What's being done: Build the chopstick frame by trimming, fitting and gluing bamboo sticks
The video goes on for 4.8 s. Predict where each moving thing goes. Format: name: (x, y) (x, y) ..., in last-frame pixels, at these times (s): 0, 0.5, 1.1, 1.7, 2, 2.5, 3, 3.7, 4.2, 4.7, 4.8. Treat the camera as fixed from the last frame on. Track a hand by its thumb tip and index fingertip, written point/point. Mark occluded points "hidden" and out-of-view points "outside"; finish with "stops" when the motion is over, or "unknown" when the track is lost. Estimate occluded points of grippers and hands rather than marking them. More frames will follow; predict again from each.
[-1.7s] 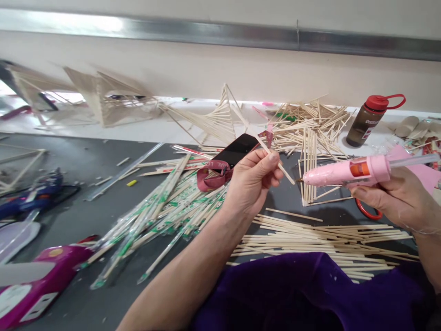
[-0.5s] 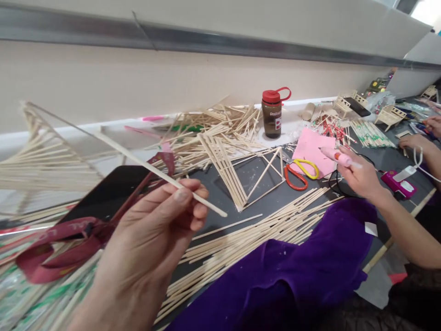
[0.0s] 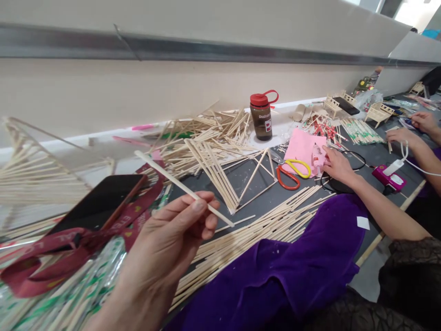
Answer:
pink hot glue gun: (320, 160) (311, 168) (311, 168) (311, 168) (311, 168) (311, 168) (311, 168) (311, 168) (311, 168) hidden hidden
single bamboo stick: (186, 189) (206, 202) (244, 194) (224, 138) (223, 146) (227, 153) (225, 154) (229, 169) (232, 173) stops
left hand: (215, 200)/(211, 199) (225, 215)/(231, 209) (257, 221)/(260, 220) (197, 148)/(193, 138) (202, 151)/(196, 142) (204, 150)/(198, 143) (206, 151)/(200, 143) (207, 154)/(204, 148) (206, 154)/(201, 145) stops
right hand: (323, 166)/(323, 149) (314, 172)/(310, 166) (237, 196)/(244, 202) (215, 140)/(227, 140) (210, 150)/(219, 144) (213, 155)/(223, 151) (214, 156)/(220, 151) (221, 172)/(229, 166) (226, 173)/(231, 172) stops

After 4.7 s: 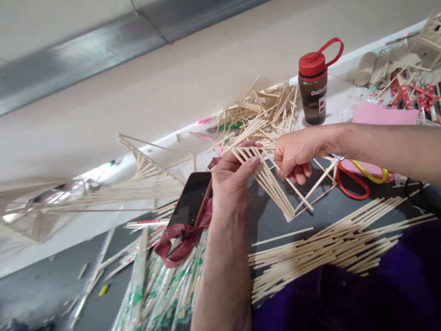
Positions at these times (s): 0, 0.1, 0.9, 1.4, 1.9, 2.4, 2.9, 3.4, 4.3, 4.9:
right hand: (283, 179)/(289, 180) (282, 179)/(288, 182) (280, 181)/(285, 182) (279, 181)/(286, 182) (279, 181)/(287, 184) (277, 182)/(283, 182) (276, 183)/(282, 181) (277, 180)/(281, 183) stops

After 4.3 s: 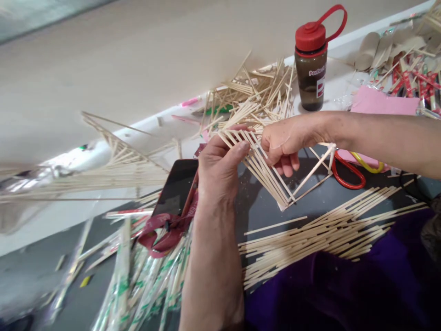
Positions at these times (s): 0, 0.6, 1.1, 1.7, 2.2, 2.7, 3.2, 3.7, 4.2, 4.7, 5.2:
left hand: (252, 144)/(245, 129) (251, 145)/(246, 129) (251, 145)/(245, 129) (253, 146)/(245, 129) (253, 146)/(246, 130) (253, 145)/(247, 129) (250, 143)/(245, 130) (252, 144)/(247, 130) (252, 148)/(245, 137) stops
right hand: (271, 167)/(272, 173) (270, 167)/(272, 172) (270, 169)/(272, 171) (271, 164)/(274, 170) (272, 163)/(274, 172) (272, 163)/(276, 170) (270, 171)/(268, 161) (279, 63)/(282, 88) (308, 209)/(306, 203) (294, 208)/(295, 198) (294, 204)/(294, 203)

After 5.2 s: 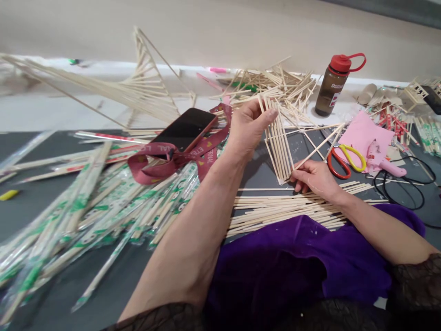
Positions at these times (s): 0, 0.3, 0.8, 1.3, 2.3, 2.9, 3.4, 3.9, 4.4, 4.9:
left hand: (279, 110)/(277, 106) (277, 112)/(273, 101) (275, 107)/(275, 101) (275, 107)/(277, 101) (277, 108)/(274, 102) (275, 108)/(275, 102) (275, 108)/(274, 103) (276, 107)/(274, 102) (274, 107)/(273, 102) (261, 113)/(256, 108)

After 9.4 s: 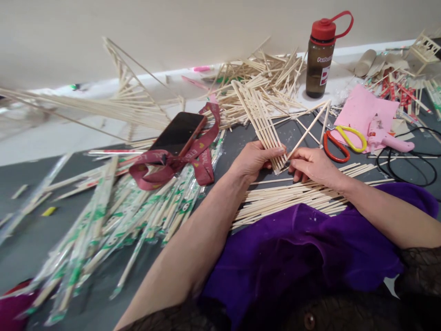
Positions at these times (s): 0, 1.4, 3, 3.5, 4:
pink hot glue gun: (382, 137) (382, 137) (382, 137) (377, 133) (414, 48)
left hand: (288, 151)/(283, 150) (288, 151)/(284, 151) (238, 77)/(230, 53) unknown
right hand: (292, 164)/(288, 167) (292, 164)/(287, 163) outside (381, 145)/(380, 140) (415, 62)/(383, 73)

